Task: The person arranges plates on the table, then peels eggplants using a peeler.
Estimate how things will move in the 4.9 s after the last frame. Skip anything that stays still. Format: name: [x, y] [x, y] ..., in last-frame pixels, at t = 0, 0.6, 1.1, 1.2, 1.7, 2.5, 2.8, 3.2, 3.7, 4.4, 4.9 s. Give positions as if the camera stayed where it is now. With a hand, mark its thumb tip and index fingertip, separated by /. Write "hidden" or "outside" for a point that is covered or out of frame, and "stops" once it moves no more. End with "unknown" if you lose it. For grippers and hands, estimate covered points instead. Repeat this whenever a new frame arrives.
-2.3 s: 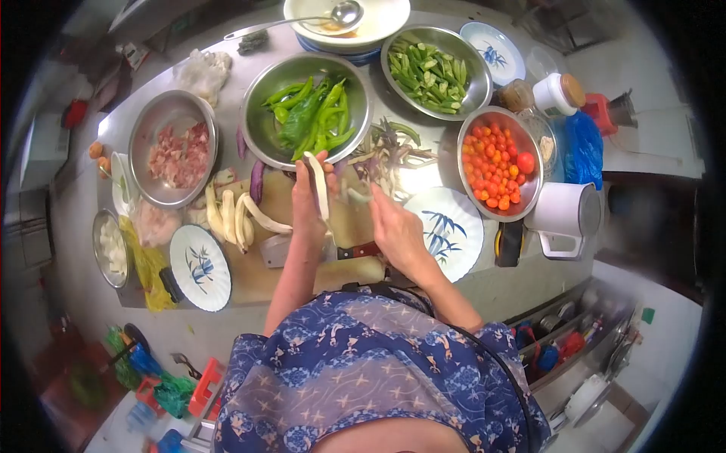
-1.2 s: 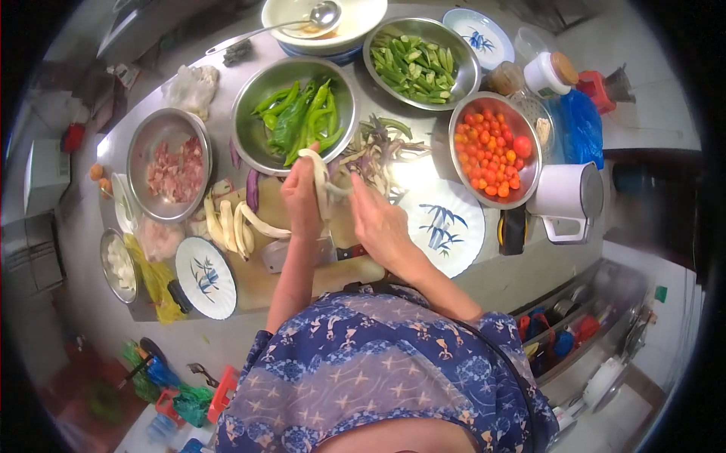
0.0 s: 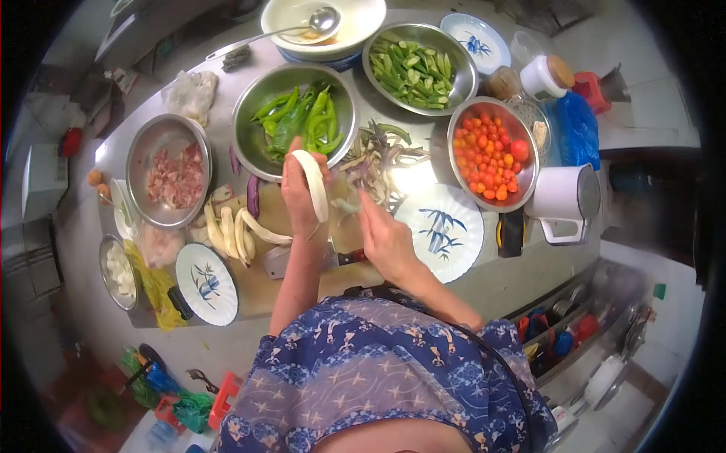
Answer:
long curved mostly peeled eggplant: [315, 182] [334, 182] [337, 187] [334, 184] [326, 183] [318, 184] [315, 176] [324, 185] [326, 189] [304, 184] [292, 182]
pale green vegetable peeler: [351, 207] [369, 212] [367, 201] [361, 201] [355, 180] [341, 170] [324, 185] [335, 194] [337, 212] [335, 226] [343, 216]
left hand: [287, 160]/[297, 139] [312, 160]/[312, 145] [329, 175]/[340, 166] [326, 175]/[338, 166] [305, 174]/[326, 159] [301, 176]/[319, 159] [303, 172]/[310, 150] [316, 168]/[330, 153] [313, 171]/[327, 159] [294, 169]/[295, 148] [274, 167]/[295, 152]
right hand: [361, 218]/[364, 192] [363, 225]/[367, 207] [354, 213]/[365, 199] [351, 215]/[361, 202] [345, 197]/[359, 181] [346, 184]/[352, 155] [334, 196]/[340, 171] [346, 206]/[355, 168] [347, 226]/[353, 194] [344, 235]/[346, 203] [350, 227]/[357, 194]

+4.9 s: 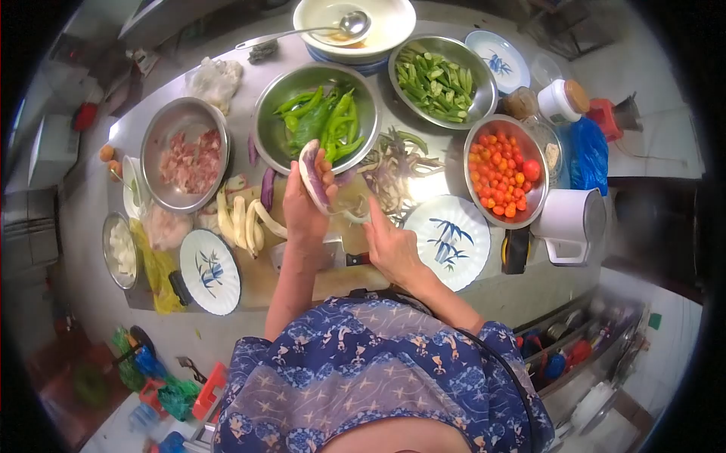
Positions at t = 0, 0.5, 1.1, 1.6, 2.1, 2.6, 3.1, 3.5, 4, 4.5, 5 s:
long curved mostly peeled eggplant: [312, 178] [314, 170] [324, 168] [338, 180] [370, 197] [327, 180] [329, 179] [322, 179] [350, 212] [346, 192] [343, 209]
pale green vegetable peeler: [358, 216] [354, 204] [361, 191] [362, 192] [365, 235] [360, 190] [341, 222] [367, 213] [376, 204] [355, 220] [354, 190]
left hand: [296, 161]/[317, 148] [297, 151]/[319, 142] [308, 155]/[320, 151] [321, 163]/[330, 150] [371, 181]/[383, 191] [314, 160]/[341, 154] [318, 156]/[340, 152] [310, 151]/[334, 146] [355, 198]/[364, 204] [335, 180]/[348, 174] [341, 184]/[352, 173]
right hand: [364, 228]/[375, 197] [361, 215]/[370, 189] [357, 208]/[363, 196] [364, 208]/[369, 207] [361, 250]/[368, 237] [362, 206]/[371, 175] [349, 236]/[356, 201] [377, 226]/[380, 185] [378, 214]/[375, 185] [347, 232]/[358, 219] [364, 199]/[370, 176]

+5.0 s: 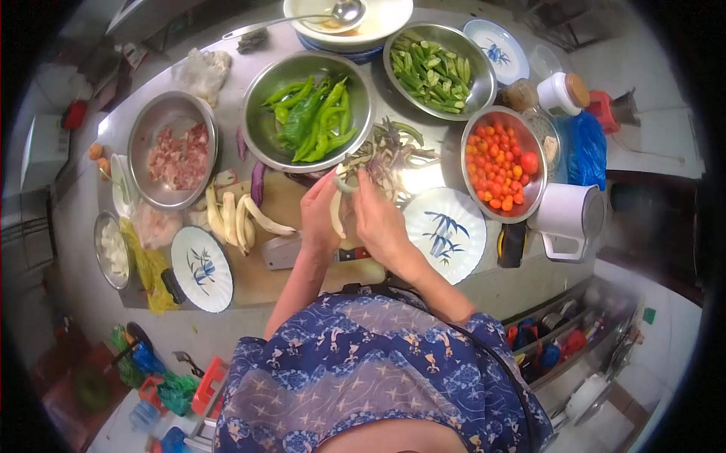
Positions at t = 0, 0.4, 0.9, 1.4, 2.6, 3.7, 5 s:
long curved mostly peeled eggplant: [336, 205] [334, 186] [320, 178] [326, 170] [327, 174] [329, 170] [221, 193]
pale green vegetable peeler: [347, 186] [340, 217] [345, 176] [333, 193] [345, 203] [344, 199] [344, 221]
left hand: [333, 179]/[344, 167] [323, 166]/[338, 157] [300, 158]/[331, 150] [315, 153]/[331, 142] [320, 141]/[332, 129] [322, 137]/[350, 148] [226, 189]/[214, 189]
right hand: [357, 195]/[363, 171] [352, 227]/[353, 205] [357, 187]/[362, 160] [344, 199]/[348, 172] [358, 213]/[358, 186] [354, 211]/[360, 196] [353, 233]/[352, 217]

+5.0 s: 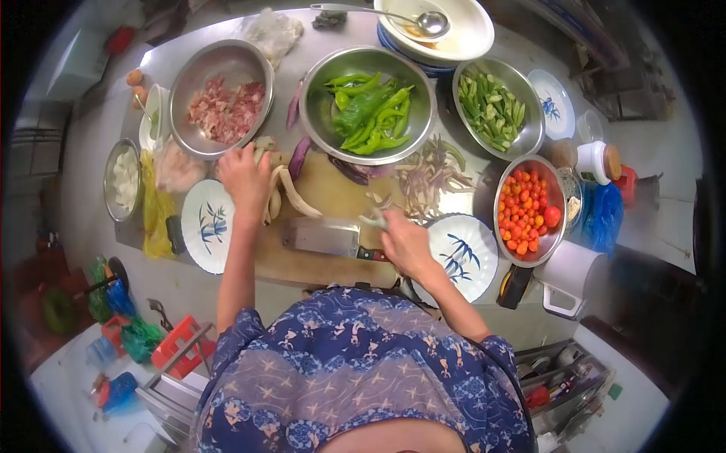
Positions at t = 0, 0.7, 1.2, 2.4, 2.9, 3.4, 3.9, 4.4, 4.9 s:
pale green vegetable peeler: [377, 221] [395, 195] [406, 197] [402, 209] [405, 198] [411, 197] [430, 168] [447, 170] [445, 170]
slender purple eggplant: [298, 157] [267, 146] [329, 163] [409, 158] [393, 132] [430, 144] [419, 135] [426, 139] [408, 128]
left hand: [268, 154]/[255, 150] [256, 139]/[266, 124] [320, 151]/[333, 143] [403, 144]/[408, 142] [393, 111]/[406, 114] [429, 123]/[435, 138] [410, 116]/[425, 115] [422, 122]/[422, 107] [399, 102]/[419, 101]
right hand: [382, 234]/[386, 219] [398, 207]/[399, 197] [404, 209]/[405, 197] [409, 222]/[420, 213] [411, 213]/[418, 206] [412, 213]/[421, 202] [433, 182]/[445, 165] [430, 175]/[452, 159] [440, 181]/[456, 165]

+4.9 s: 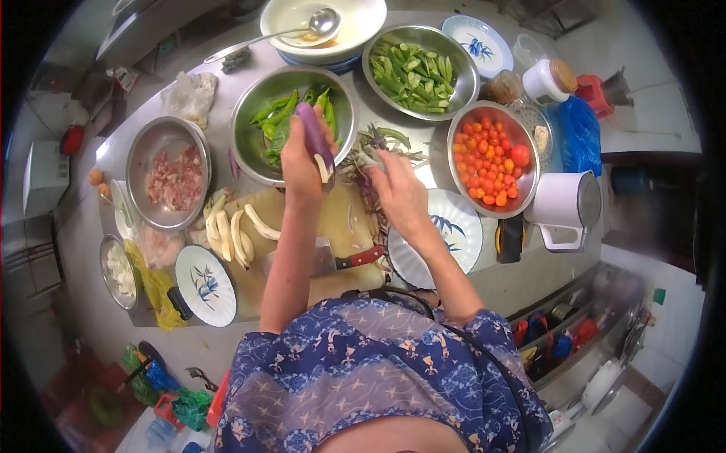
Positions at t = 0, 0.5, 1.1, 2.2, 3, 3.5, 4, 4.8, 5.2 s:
pale green vegetable peeler: [372, 160] [334, 224] [346, 192] [331, 195] [327, 198] [352, 174] [353, 174] [313, 266] [331, 249]
slender purple eggplant: [315, 138] [301, 134] [322, 148] [304, 150] [300, 143] [302, 157] [310, 163] [334, 217] [299, 202]
left hand: [297, 118]/[319, 108] [275, 116]/[300, 104] [298, 132]/[320, 120] [288, 126]/[308, 122] [277, 116]/[308, 100] [271, 138]/[289, 128] [279, 143]/[299, 134] [342, 182]/[351, 188] [280, 173]/[299, 172]
right hand: [370, 173]/[382, 150] [339, 235]/[344, 211] [349, 204]/[362, 176] [336, 207]/[346, 179] [332, 213]/[342, 180] [333, 193]/[335, 188] [349, 192]/[340, 184] [333, 262]/[331, 251] [337, 255]/[331, 246]

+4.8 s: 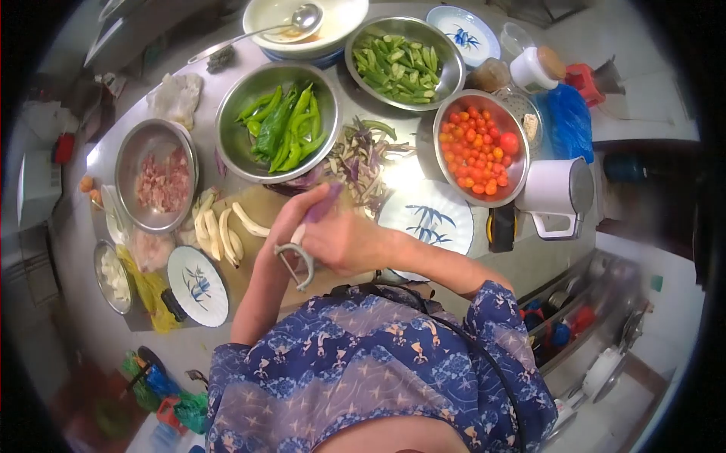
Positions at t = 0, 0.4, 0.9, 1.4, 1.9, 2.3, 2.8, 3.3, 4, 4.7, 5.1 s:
pale green vegetable peeler: [298, 260] [316, 243] [342, 214] [324, 216] [306, 185] [304, 214] [330, 178] [311, 186] [316, 159] [317, 203] [326, 170]
slender purple eggplant: [318, 211] [284, 198] [315, 235] [293, 202] [300, 198] [290, 182] [295, 172] [299, 171] [303, 172] [295, 156] [311, 172]
left hand: [325, 175]/[335, 181] [264, 169]/[283, 167] [321, 202]/[334, 215] [287, 185]/[297, 175] [285, 181]/[302, 170] [275, 170]/[295, 160] [272, 151]/[297, 142] [286, 149]/[304, 144] [290, 151]/[310, 143] [269, 143]/[284, 131] [297, 154]/[306, 141]
right hand: [319, 256]/[316, 245] [322, 249]/[316, 240] [340, 229]/[336, 210] [319, 226]/[325, 217] [312, 197]/[322, 189] [315, 220]/[325, 221] [343, 185]/[353, 185] [324, 196]/[332, 195] [326, 171]/[337, 162] [328, 216]/[336, 214] [337, 188]/[344, 175]

